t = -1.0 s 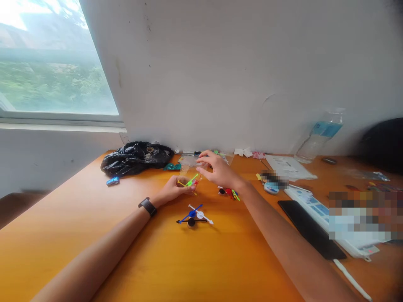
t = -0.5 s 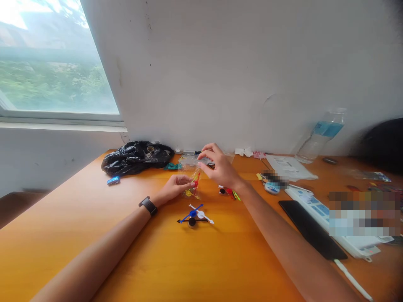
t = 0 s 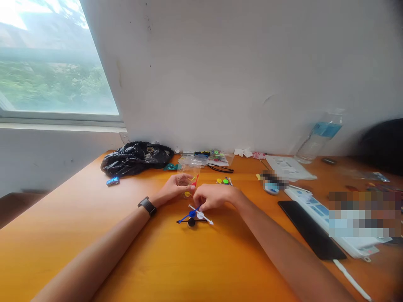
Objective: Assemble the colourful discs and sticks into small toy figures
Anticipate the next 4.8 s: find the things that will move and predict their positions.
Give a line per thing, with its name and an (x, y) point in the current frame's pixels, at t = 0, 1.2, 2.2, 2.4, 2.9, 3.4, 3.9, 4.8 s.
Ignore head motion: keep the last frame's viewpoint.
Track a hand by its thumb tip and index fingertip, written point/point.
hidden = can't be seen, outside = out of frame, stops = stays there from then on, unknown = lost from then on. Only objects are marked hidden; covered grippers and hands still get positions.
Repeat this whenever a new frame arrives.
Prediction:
blue disc-and-stick figure: (191, 214) (187, 176) (187, 184) (186, 183) (188, 185) (188, 187) hidden hidden
white disc-and-stick figure: (200, 216) (200, 216) (201, 215) (200, 199) (200, 157) (188, 174) (185, 183) (182, 180)
right hand: (201, 213)/(201, 212) (195, 168)/(190, 169) (195, 206)/(197, 203) unknown

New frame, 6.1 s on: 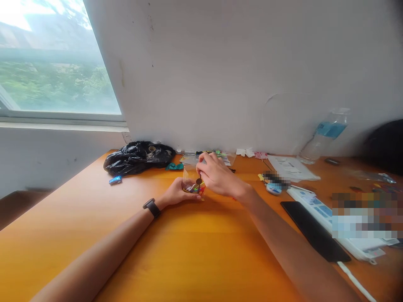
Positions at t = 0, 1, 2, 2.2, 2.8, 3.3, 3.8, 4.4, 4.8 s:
small clear plastic bag: (193, 183) (194, 184) (194, 178) (193, 177) (192, 177) (191, 176) (194, 175) (192, 175) (190, 175)
black disc-and-stick figure: (198, 181) (192, 188) (192, 185) (191, 185) (190, 185) (189, 184) (192, 183) (190, 182) (189, 181)
left hand: (203, 199)/(201, 193) (196, 174)/(195, 173) (185, 165)/(186, 165) (185, 166)/(186, 164) (189, 166)/(187, 162) (187, 166)/(186, 162) (188, 166)/(185, 167) (186, 166)/(185, 165) (189, 168)/(186, 161)
right hand: (203, 171)/(201, 178) (208, 170)/(203, 167) (206, 163)/(205, 164) (206, 164)/(204, 165) (202, 165)/(202, 162) (201, 167)/(202, 163) (204, 164)/(205, 165) (203, 164)/(202, 165) (198, 167)/(200, 162)

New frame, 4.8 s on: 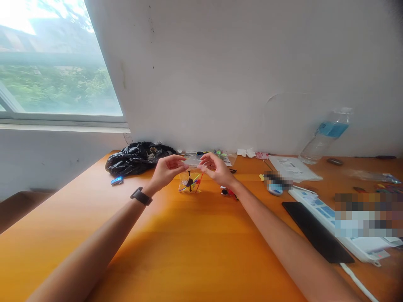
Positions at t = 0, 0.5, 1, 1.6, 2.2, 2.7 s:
small clear plastic bag: (191, 175) (193, 177) (192, 181) (192, 189) stops
black disc-and-stick figure: (190, 181) (192, 183) (191, 185) (191, 189) stops
left hand: (189, 168)/(187, 162) (187, 167)/(186, 167) (190, 170)/(189, 166) (192, 170)/(189, 176) stops
right hand: (199, 168)/(200, 163) (201, 166)/(198, 164) (198, 168)/(196, 168) (195, 172)/(196, 177) (194, 171)/(193, 175) (193, 171)/(191, 174)

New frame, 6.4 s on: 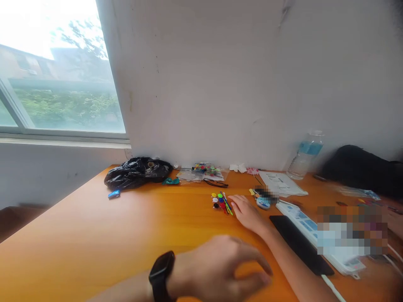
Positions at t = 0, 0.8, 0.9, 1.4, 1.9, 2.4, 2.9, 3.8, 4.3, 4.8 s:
white disc: (215, 200) (209, 206) (208, 205) (208, 208) (207, 210) (212, 212) (206, 202) (210, 207) (208, 204) (209, 202)
white stick: hidden (230, 200) (231, 199) (230, 194) (234, 194) (235, 192) (228, 189) (215, 207) (214, 205) (208, 203)
left hand: (243, 264)/(257, 259) (208, 207)/(211, 206) (208, 208)/(210, 208) (212, 213)/(219, 209) (209, 214)/(214, 207) (213, 215)/(211, 214) (213, 207)/(210, 201) (215, 208)/(215, 208) (214, 206)/(213, 206) (215, 203)/(214, 201)
right hand: (233, 202)/(225, 197) (230, 199)/(229, 201) (232, 198)/(231, 200) (233, 196)/(232, 198) (238, 197)/(234, 191) (240, 195)/(235, 191) (233, 192)/(232, 193) (213, 208)/(214, 209) (216, 204)/(215, 207) (217, 203)/(217, 205)

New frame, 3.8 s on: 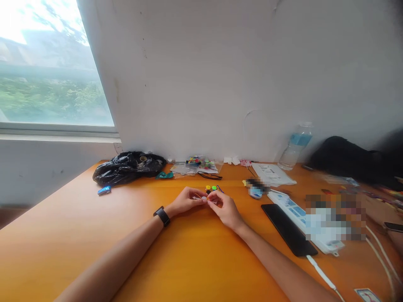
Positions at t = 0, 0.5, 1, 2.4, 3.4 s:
white disc: (204, 199) (203, 196) (203, 194) (176, 173) (164, 188)
white stick: (209, 199) (208, 197) (202, 195) (176, 173) (166, 186)
left hand: (209, 200)/(209, 200) (208, 198)/(207, 198) (209, 195)/(209, 193) (179, 170)/(180, 172) (154, 179)/(163, 185)
right hand: (207, 200)/(208, 201) (210, 196)/(209, 199) (211, 194)/(211, 197) (221, 186)/(219, 205) (226, 184)/(223, 192)

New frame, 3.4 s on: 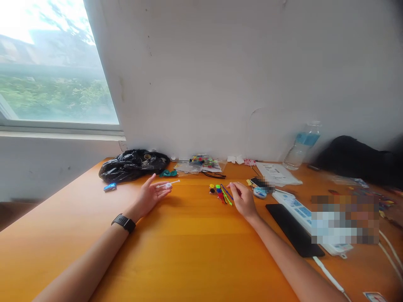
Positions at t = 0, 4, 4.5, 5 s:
white disc: (168, 185) (167, 197) stops
white stick: (170, 184) (170, 193) stops
left hand: (159, 177)/(168, 183) (168, 185)/(166, 196) (173, 195)/(171, 192) (174, 195)/(172, 187)

